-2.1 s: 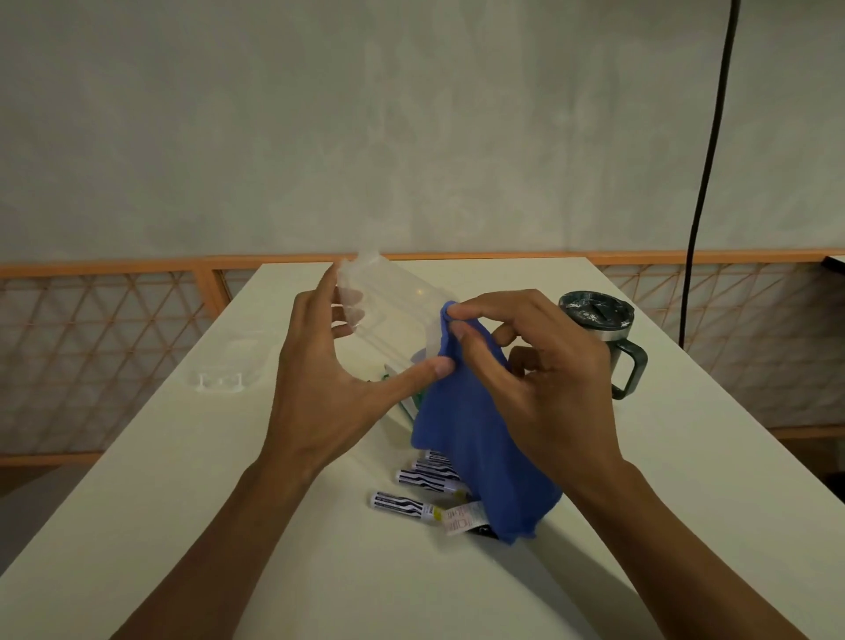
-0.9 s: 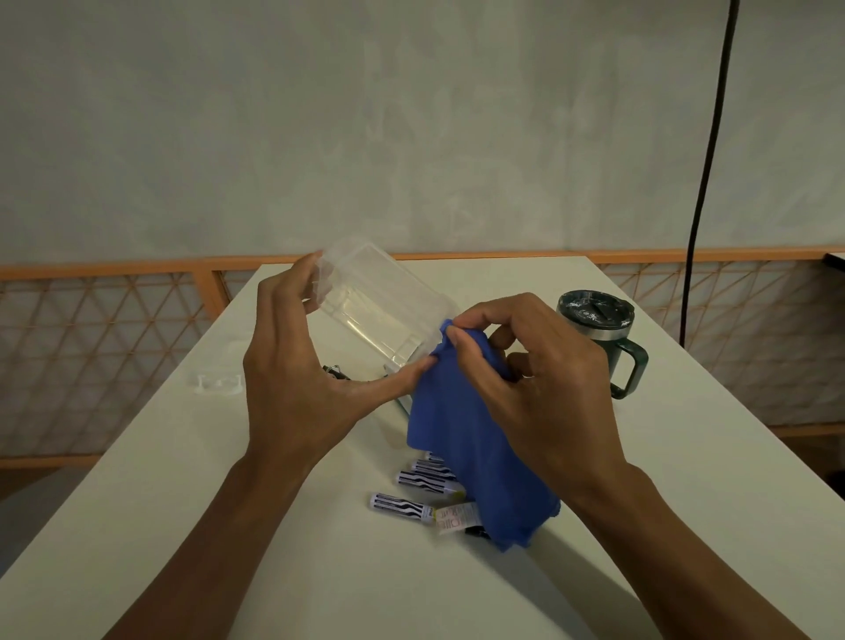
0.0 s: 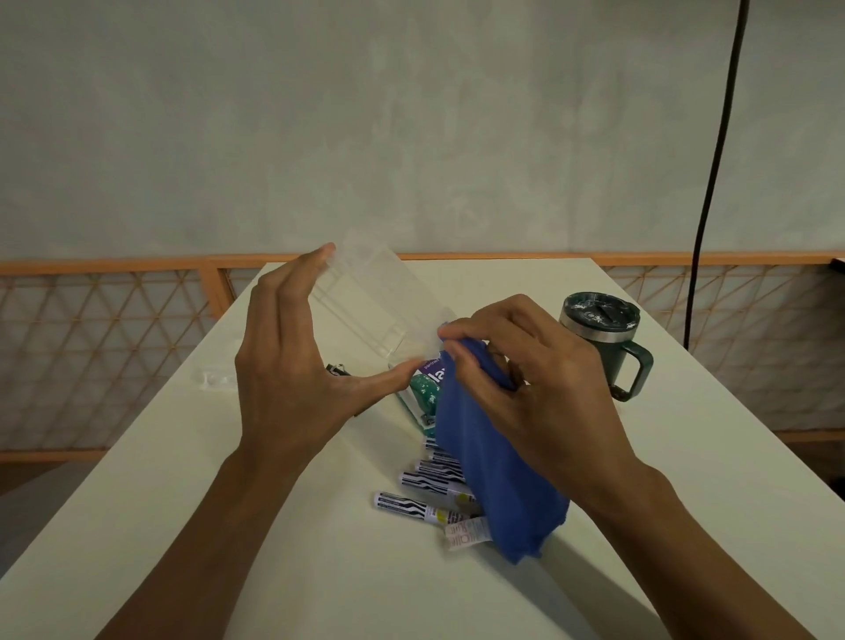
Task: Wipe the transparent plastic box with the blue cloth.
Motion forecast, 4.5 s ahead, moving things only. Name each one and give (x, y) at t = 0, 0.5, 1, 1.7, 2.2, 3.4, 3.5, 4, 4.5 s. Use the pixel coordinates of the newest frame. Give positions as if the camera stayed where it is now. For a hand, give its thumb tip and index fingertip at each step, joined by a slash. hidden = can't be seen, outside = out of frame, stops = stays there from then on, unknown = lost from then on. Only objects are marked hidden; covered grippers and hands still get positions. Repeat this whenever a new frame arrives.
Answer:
transparent plastic box: (380, 301) (381, 307) (379, 310) (366, 297) (413, 330) (414, 329) (414, 332) (399, 329) (399, 329)
blue cloth: (495, 451) (486, 447) (491, 455) (495, 433) (492, 450) (483, 450) (481, 449) (486, 468) (499, 434)
left hand: (411, 351)/(313, 263) (412, 353)/(317, 267) (411, 354)/(318, 270) (405, 330)/(317, 261) (423, 343)/(375, 290) (420, 352)/(373, 270) (415, 349)/(371, 266) (404, 343)/(354, 266) (390, 327)/(356, 274)
right hand: (463, 349)/(459, 319) (464, 342)/(477, 327) (463, 346)/(458, 330) (479, 332)/(476, 314) (461, 343)/(468, 310) (454, 345)/(487, 328) (452, 345)/(483, 331) (453, 372)/(450, 361) (497, 337)/(491, 332)

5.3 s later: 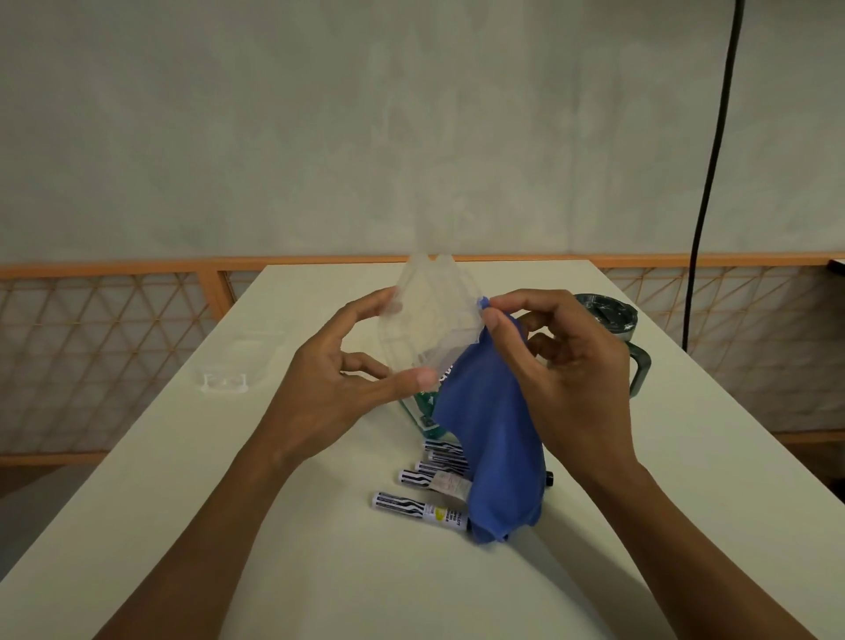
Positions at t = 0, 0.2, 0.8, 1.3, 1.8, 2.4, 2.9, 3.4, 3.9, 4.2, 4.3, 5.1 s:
transparent plastic box: (429, 317) (422, 324) (438, 347) (450, 323) (436, 316) (447, 340) (438, 329) (435, 324) (428, 319) (432, 326) (435, 324) (406, 372)
blue cloth: (495, 425) (501, 418) (494, 438) (506, 416) (501, 391) (478, 411) (481, 438) (470, 422) (484, 401) (476, 417) (480, 417) (470, 356)
left hand: (431, 372)/(396, 294) (415, 356)/(386, 305) (428, 355)/(407, 334) (400, 331)/(397, 316) (391, 331)/(392, 302) (404, 346)/(408, 318) (392, 338)/(391, 314) (391, 329)/(390, 304) (396, 335)/(380, 308) (395, 335)/(378, 303) (404, 340)/(380, 296) (398, 424)/(374, 321)
right hand: (497, 320)/(502, 304) (506, 317)/(517, 297) (480, 340)/(496, 319) (513, 311)/(514, 284) (535, 301)/(538, 282) (431, 344)/(436, 311) (441, 363)/(447, 333) (429, 350)/(446, 334) (446, 342)/(470, 315) (437, 347)/(441, 339) (444, 344)/(448, 338) (446, 376)/(440, 365)

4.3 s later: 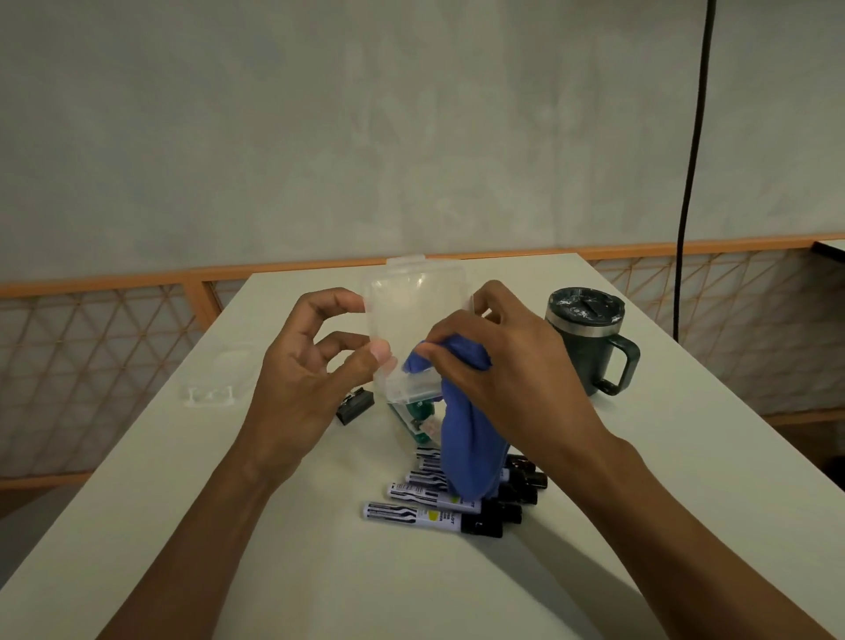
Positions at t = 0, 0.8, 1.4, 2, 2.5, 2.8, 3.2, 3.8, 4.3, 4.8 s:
transparent plastic box: (419, 327) (392, 378) (388, 377) (380, 367) (379, 373) (373, 362) (398, 371) (402, 358) (408, 357) (399, 347)
blue cloth: (469, 420) (455, 358) (475, 441) (453, 420) (489, 441) (450, 421) (490, 412) (489, 417) (461, 433) (493, 417)
left hand: (386, 345)/(361, 301) (386, 431)/(357, 327) (408, 429)/(356, 326) (393, 430)/(340, 322) (394, 425)/(340, 322) (390, 414)/(330, 313) (394, 442)/(367, 319) (401, 410)/(363, 304) (410, 418)/(365, 311) (401, 407)/(349, 304)
right hand: (429, 347)/(433, 340) (431, 380)/(426, 369) (495, 470)/(445, 408) (405, 369)/(408, 355) (416, 366)/(413, 369) (400, 385)/(395, 369) (455, 360)/(437, 353) (460, 363)/(426, 347) (388, 380)/(383, 368) (457, 351)/(436, 336)

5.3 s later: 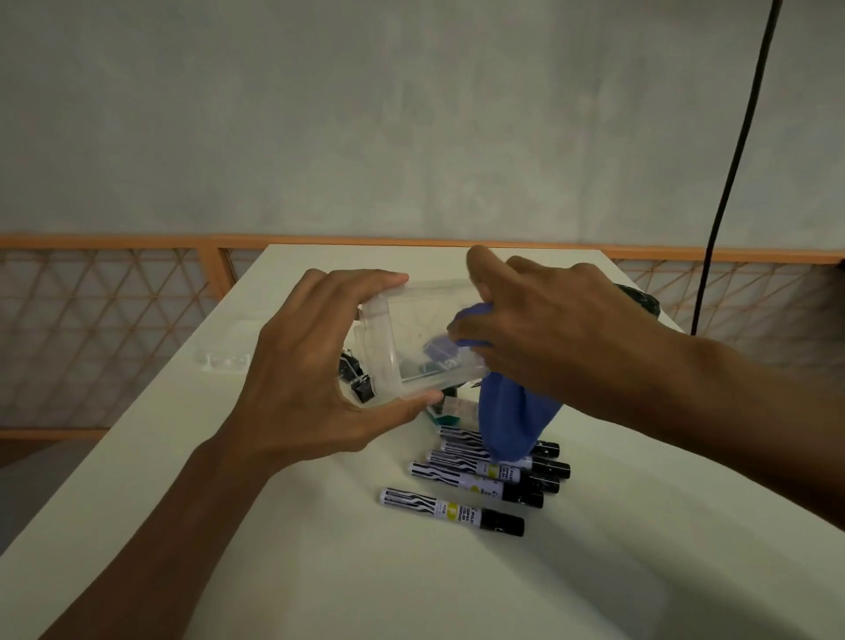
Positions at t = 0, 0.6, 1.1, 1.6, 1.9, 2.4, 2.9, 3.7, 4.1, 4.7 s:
transparent plastic box: (422, 339) (422, 339) (412, 316) (439, 340) (432, 338) (423, 333) (424, 336) (410, 353) (411, 370) (412, 384)
blue cloth: (511, 400) (511, 373) (506, 379) (535, 365) (519, 362) (472, 298) (531, 369) (529, 395) (501, 371) (497, 366)
left hand: (426, 393)/(386, 285) (429, 391)/(389, 282) (413, 377)/(368, 268) (414, 393)/(398, 282) (414, 390)/(387, 269) (408, 388)/(381, 270) (398, 388)/(376, 271) (381, 383)/(370, 283) (394, 395)/(390, 296) (395, 401)/(398, 303)
right hand: (506, 356)/(477, 337) (534, 365)/(470, 327) (513, 366)/(464, 330) (488, 313)/(471, 281) (470, 309)/(465, 291) (440, 301)/(452, 272) (475, 307)/(477, 276) (463, 347)/(446, 304) (461, 314)/(445, 268) (458, 304)/(447, 281)

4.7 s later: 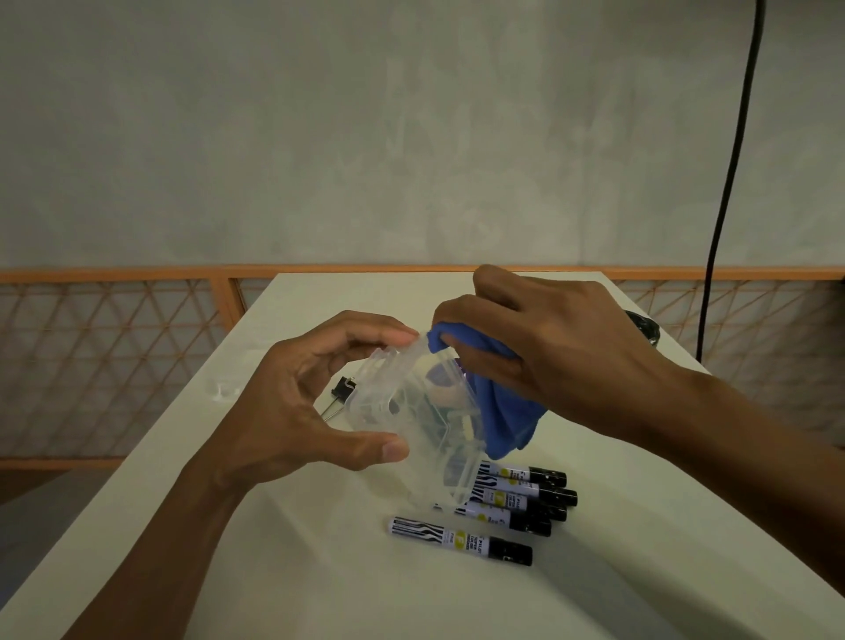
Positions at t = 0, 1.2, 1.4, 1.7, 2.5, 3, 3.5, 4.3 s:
transparent plastic box: (417, 416) (410, 375) (406, 329) (419, 331) (300, 351) (295, 368) (308, 373) (315, 376)
blue cloth: (499, 396) (556, 435) (554, 421) (522, 414) (526, 411) (529, 411) (533, 413) (536, 415)
left hand: (400, 433)/(402, 336) (385, 412)/(368, 317) (380, 392)/(347, 305) (405, 386)/(349, 288) (348, 370)/(264, 336) (353, 383)/(297, 371) (327, 390)/(304, 371) (254, 393)/(262, 361)
right hand: (459, 337)/(448, 314) (500, 375)/(508, 364) (511, 363)/(510, 336) (487, 367)/(487, 321) (510, 370)/(517, 328) (512, 370)/(522, 330) (518, 369)/(525, 328) (525, 363)/(530, 327)

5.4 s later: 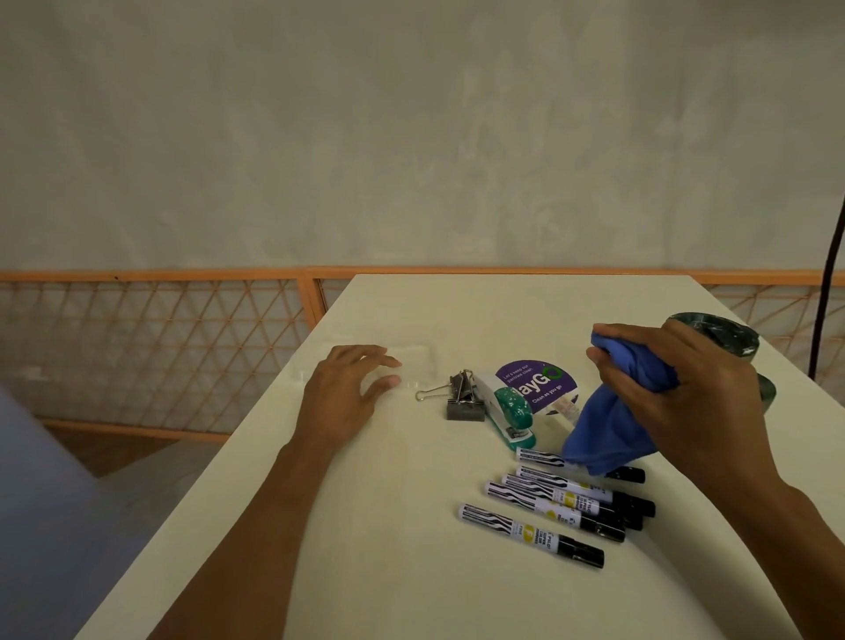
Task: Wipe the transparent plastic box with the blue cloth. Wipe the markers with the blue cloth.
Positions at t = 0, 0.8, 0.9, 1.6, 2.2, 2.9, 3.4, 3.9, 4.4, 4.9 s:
blue cloth: (614, 412) (616, 410) (616, 410) (616, 410) (620, 409) (630, 389) (660, 362) (672, 385) (692, 423) (696, 452)
left hand: (393, 372)/(396, 366) (366, 373)/(365, 369) (367, 374)/(364, 369) (339, 375)/(338, 356) (344, 385)/(341, 336) (437, 387)/(449, 362) (484, 411)/(487, 374) (469, 376)/(492, 359) (511, 423)/(526, 401) (537, 555)/(530, 515)
right hand: (603, 363)/(617, 325) (614, 357)/(627, 325) (616, 356)/(629, 326) (612, 360)/(620, 326) (610, 357)/(622, 322) (624, 346)/(646, 304) (683, 314)/(724, 296) (710, 315)/(688, 311) (650, 341)/(646, 335) (630, 374)/(632, 365)

